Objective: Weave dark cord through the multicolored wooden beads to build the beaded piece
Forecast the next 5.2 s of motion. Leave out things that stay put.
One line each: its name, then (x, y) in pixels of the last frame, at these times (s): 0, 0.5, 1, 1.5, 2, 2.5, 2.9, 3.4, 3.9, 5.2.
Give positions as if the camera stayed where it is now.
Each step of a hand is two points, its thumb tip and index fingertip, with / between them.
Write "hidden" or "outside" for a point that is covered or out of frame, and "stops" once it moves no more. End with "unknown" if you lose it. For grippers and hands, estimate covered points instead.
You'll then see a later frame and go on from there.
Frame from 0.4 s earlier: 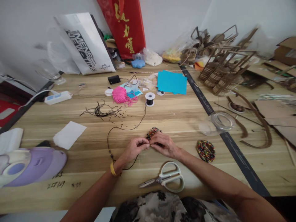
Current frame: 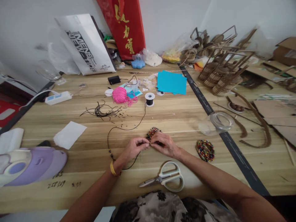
long dark beading cord: (109, 148) (109, 148) (109, 148) (109, 148) (109, 147) (111, 155) (107, 151) stops
left hand: (150, 146)/(150, 145) (150, 145)/(149, 146) (150, 145)/(149, 145) (151, 146)/(150, 143) (138, 152)/(141, 146) (126, 142)/(128, 139) (146, 147)/(151, 141) (149, 148)/(149, 150) (147, 144)/(146, 146) (146, 144)/(146, 145)

